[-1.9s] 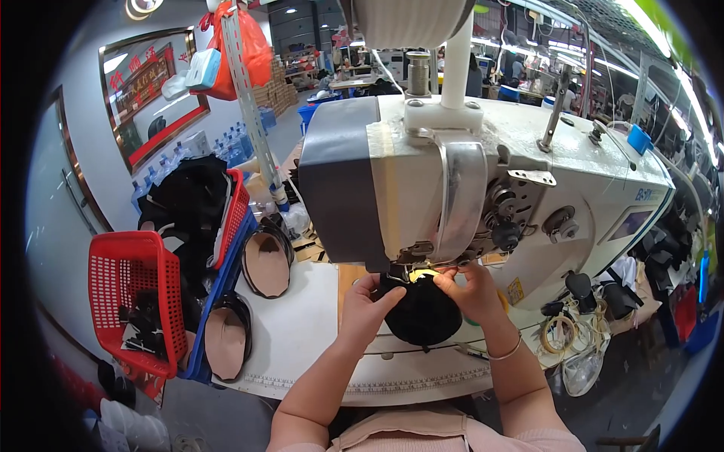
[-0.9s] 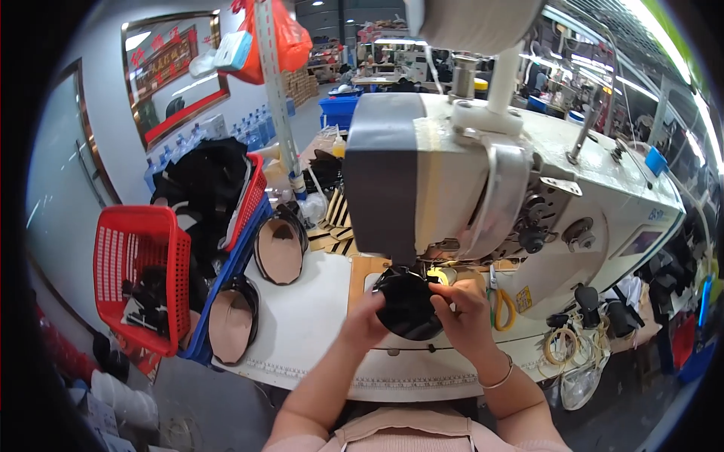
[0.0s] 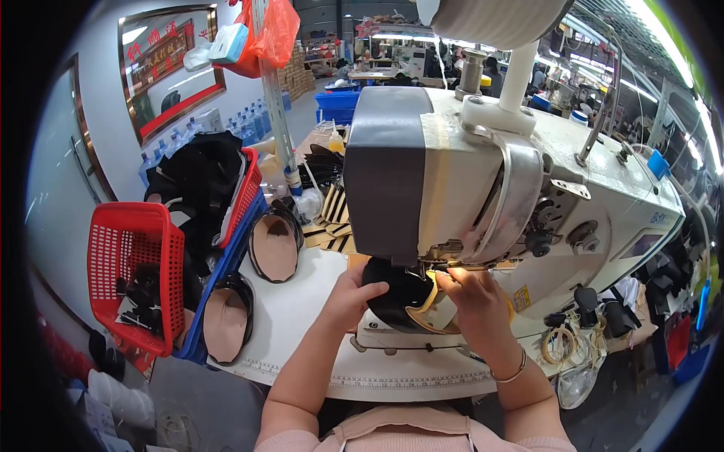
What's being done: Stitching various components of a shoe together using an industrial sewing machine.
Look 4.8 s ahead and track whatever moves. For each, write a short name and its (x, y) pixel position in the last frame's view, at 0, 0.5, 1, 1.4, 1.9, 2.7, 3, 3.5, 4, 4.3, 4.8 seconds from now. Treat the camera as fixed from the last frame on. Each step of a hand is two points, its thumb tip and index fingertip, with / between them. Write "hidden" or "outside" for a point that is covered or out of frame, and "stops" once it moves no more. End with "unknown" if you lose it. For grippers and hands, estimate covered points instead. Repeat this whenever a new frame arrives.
glossy black shoe upper: (407, 298) (411, 296) (421, 295) (424, 298) (425, 297) (413, 294) (406, 293) stops
left hand: (384, 287)/(389, 265) (391, 282)/(379, 256) (407, 296)/(417, 284) (403, 290)/(412, 281) (405, 290)/(413, 280) (393, 266)/(391, 255) (387, 272)/(388, 258) (386, 271)/(389, 256) (391, 284)/(385, 258) (393, 291)/(386, 264) (396, 282)/(382, 255)
right hand: (459, 297)/(443, 277) (454, 304)/(442, 281) (449, 312)/(445, 290) (447, 305)/(443, 286) (455, 296)/(442, 278) (458, 285)/(456, 270) (450, 289)/(468, 275) (455, 296)/(479, 270) (466, 284)/(481, 267) (428, 312)/(433, 297) (421, 307)/(429, 287)

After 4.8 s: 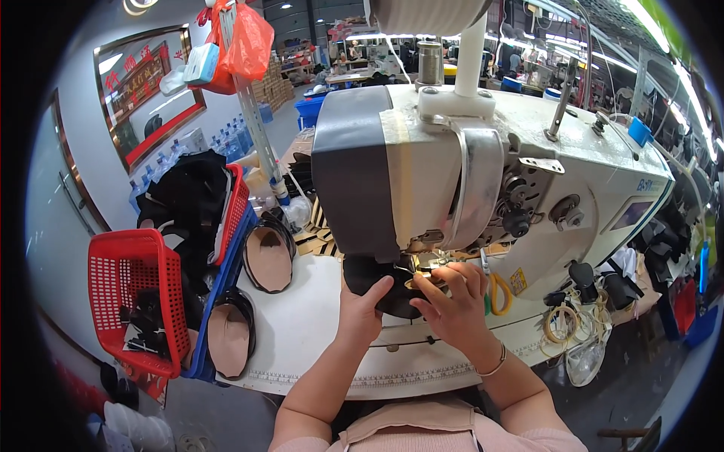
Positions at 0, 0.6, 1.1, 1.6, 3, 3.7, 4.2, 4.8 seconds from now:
glossy black shoe upper: (396, 289) (398, 288) (404, 291) (404, 293) (398, 287) (400, 281) (407, 278) (407, 278)
left hand: (389, 280)/(373, 256) (391, 282)/(379, 269) (391, 298)/(385, 285) (404, 303)/(395, 285) (399, 295)/(389, 275) (407, 285)/(397, 268) (363, 271)/(363, 261) (377, 223)/(366, 204)
right hand: (416, 302)/(422, 282) (431, 311)/(432, 288) (462, 282)/(456, 272) (459, 274)/(457, 262) (445, 282)/(430, 269) (446, 291)/(429, 275) (461, 335)/(450, 320) (673, 257)/(674, 252)

